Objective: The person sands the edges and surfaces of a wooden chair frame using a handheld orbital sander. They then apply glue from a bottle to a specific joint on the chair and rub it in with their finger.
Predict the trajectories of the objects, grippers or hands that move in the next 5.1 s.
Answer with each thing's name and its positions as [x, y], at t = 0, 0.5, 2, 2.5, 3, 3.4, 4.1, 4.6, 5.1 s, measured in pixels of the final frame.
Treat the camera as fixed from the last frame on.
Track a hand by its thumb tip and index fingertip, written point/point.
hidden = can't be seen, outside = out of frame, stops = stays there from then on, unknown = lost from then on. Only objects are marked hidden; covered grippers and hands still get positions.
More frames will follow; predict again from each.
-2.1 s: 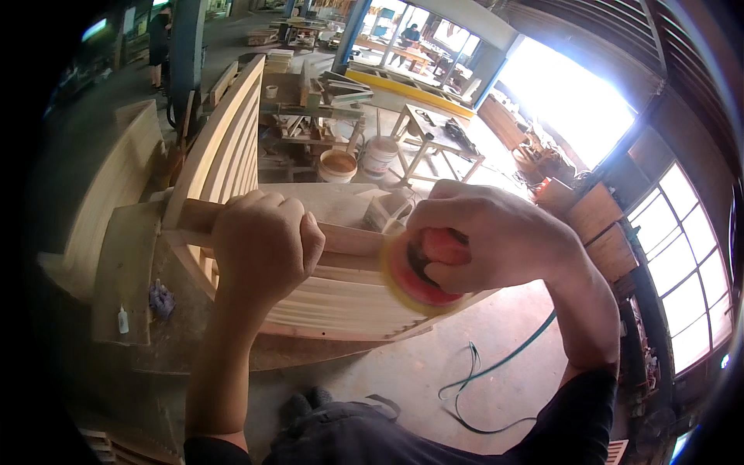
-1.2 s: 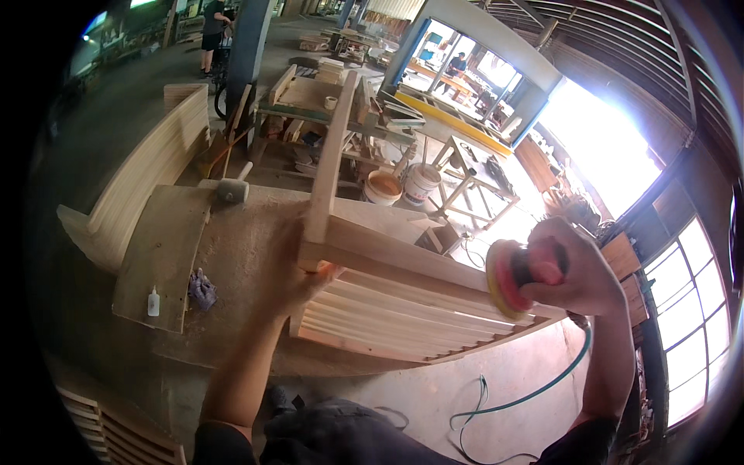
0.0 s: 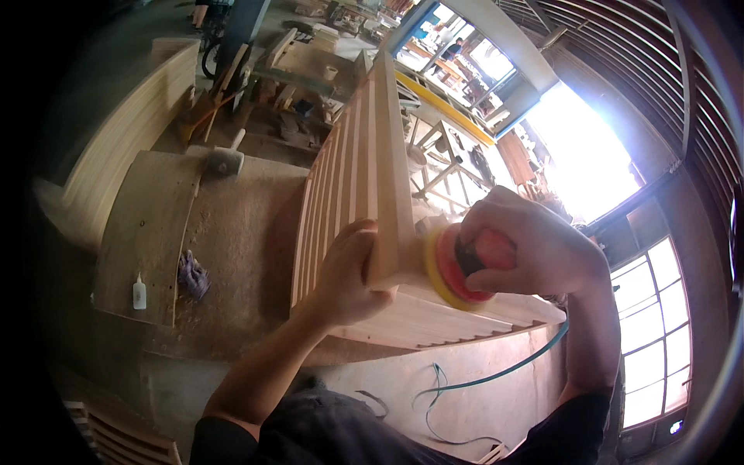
red and yellow orbital sander: [468, 262] [464, 262] [465, 259] [446, 264] [481, 278] [403, 235] [411, 245] [457, 267] [455, 263]
slatted wooden chair frame: [389, 250] [388, 251] [381, 260] [369, 256] [383, 268] [403, 300] [407, 301] [384, 281] [384, 273]
left hand: [386, 273]/[388, 248] [382, 276]/[385, 245] [378, 274]/[377, 246] [382, 275]/[379, 242] [368, 272]/[371, 249] [372, 266]/[376, 237] stops
right hand: [477, 288]/[469, 239] [475, 285]/[466, 239] [469, 275]/[465, 231] [455, 278]/[452, 231] [481, 300]/[485, 255] [409, 266]/[401, 201] [420, 272]/[409, 211] [466, 295]/[457, 243] [468, 290]/[459, 240]

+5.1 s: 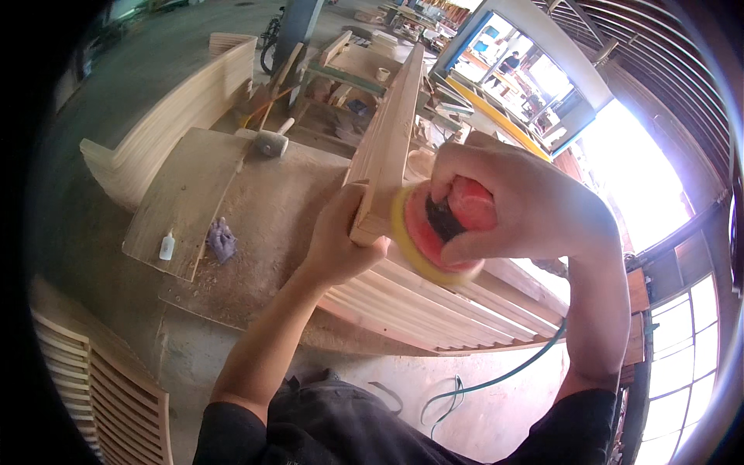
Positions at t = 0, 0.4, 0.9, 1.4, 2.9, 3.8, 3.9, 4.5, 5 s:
red and yellow orbital sander: [445, 223] [441, 208] [451, 218] [470, 242] [459, 230] [462, 230] [459, 226] [448, 218] [451, 228]
slatted wooden chair frame: [386, 244] [385, 232] [388, 230] [396, 236] [391, 242] [389, 240] [390, 240] [385, 236] [390, 264]
right hand: [457, 257]/[453, 199] [455, 240]/[450, 182] [465, 249]/[458, 191] [476, 270]/[471, 212] [466, 261]/[460, 199] [466, 259]/[460, 195] [462, 252]/[459, 189] [453, 248]/[447, 183] [453, 255]/[457, 194]

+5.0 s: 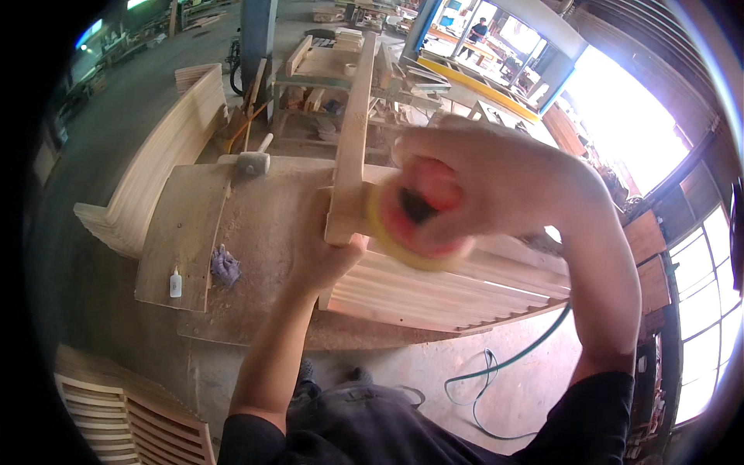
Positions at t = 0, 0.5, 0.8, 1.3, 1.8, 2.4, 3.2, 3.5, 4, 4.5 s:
red and yellow orbital sander: [418, 209] [435, 204] [332, 177] [568, 269] [461, 362] [335, 318] [337, 322] [328, 335] [354, 327] [345, 329]
slatted wooden chair frame: [378, 256] [381, 238] [396, 252] [389, 249] [388, 264] [409, 261] [404, 261] [404, 265] stops
left hand: [357, 230]/[352, 196] [362, 226]/[358, 200] [369, 235]/[370, 204] [381, 242]/[379, 213] [341, 257]/[335, 229] [396, 165]/[341, 178] [394, 159]/[336, 179] [391, 154]/[335, 174] stops
right hand: [426, 236]/[419, 173] [439, 236]/[435, 177] [335, 205]/[331, 146] [560, 278]/[588, 245] [448, 377]/[484, 361] [312, 335]/[346, 337] [316, 342]/[355, 338] [311, 351]/[339, 349] [331, 338]/[361, 334] [327, 336]/[357, 333]

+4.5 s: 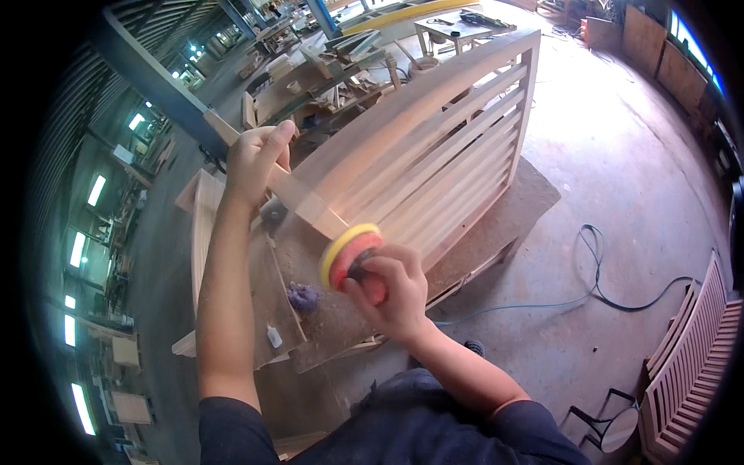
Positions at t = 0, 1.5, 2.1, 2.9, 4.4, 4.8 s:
red and yellow orbital sander: [357, 264] [508, 267] [552, 347] [508, 356] [426, 274] [381, 245]
slatted wooden chair frame: [384, 180] [374, 228] [348, 212] [305, 267] [248, 239] [286, 227]
left hand: [288, 121]/[278, 163] [232, 103]/[235, 109] [209, 104]/[226, 98] [230, 295]/[234, 296] [232, 305]/[198, 302] [243, 309]/[225, 309]
right hand: [349, 279]/[365, 260] [501, 281]/[553, 223] [546, 354]/[599, 315] [504, 359]/[502, 355] [434, 284]/[430, 252] [395, 249]/[379, 222]

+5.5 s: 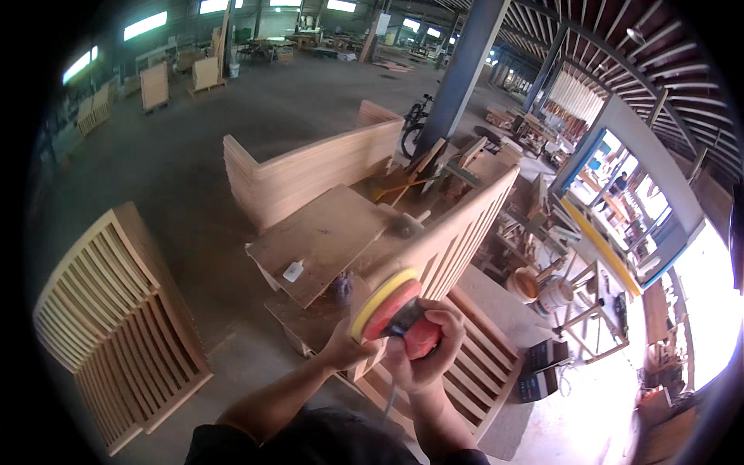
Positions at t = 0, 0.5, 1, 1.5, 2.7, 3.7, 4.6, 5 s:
red and yellow orbital sander: [398, 316] [384, 247] [389, 259] [404, 255] [384, 264] [418, 306] [373, 240] [386, 253]
slatted wooden chair frame: [448, 285] [421, 334] [432, 323] [437, 342] [429, 322] [458, 272] [426, 321] [422, 336]
left hand: [385, 339]/[388, 313] [390, 341]/[389, 333] [394, 341]/[392, 335] [383, 341]/[385, 338] [391, 340]/[391, 340] [389, 336]/[392, 332] [377, 337]/[374, 337] [370, 346]/[370, 338]
right hand: [388, 335]/[433, 312] [376, 260]/[381, 221] [359, 272]/[371, 261] [404, 276]/[419, 231] [350, 278]/[368, 268] [394, 320]/[434, 298] [348, 262]/[365, 241] [394, 256]/[403, 230]

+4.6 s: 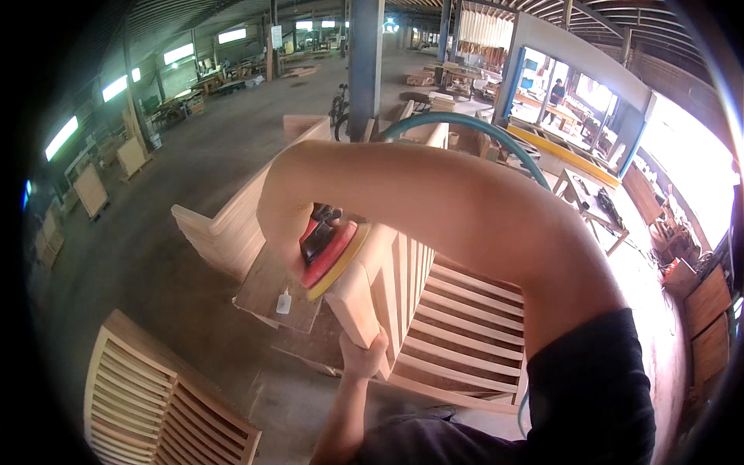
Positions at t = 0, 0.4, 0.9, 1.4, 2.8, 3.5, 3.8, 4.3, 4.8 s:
red and yellow orbital sander: [327, 246] [337, 255] [387, 325] [435, 315] [341, 239] [373, 242] [369, 255] [370, 214] [344, 263]
slatted wooden chair frame: [418, 296] [421, 312] [428, 282] [454, 261] [422, 295] [428, 311] [425, 312] [425, 302] [422, 317]
left hand: [380, 331]/[377, 332] [377, 343]/[373, 335] [362, 367]/[353, 337] [339, 274]/[324, 271] [369, 323]/[364, 319] [372, 328]/[365, 322] [371, 325]/[364, 322] [372, 325]/[364, 319] [380, 337]/[373, 318]
right hand: [312, 277]/[320, 251] [345, 254]/[344, 225] [393, 350]/[396, 324] [433, 339]/[450, 289] [332, 242]/[324, 219] [378, 243]/[380, 215] [378, 259]/[379, 230] [357, 217]/[356, 190] [352, 269]/[348, 237]

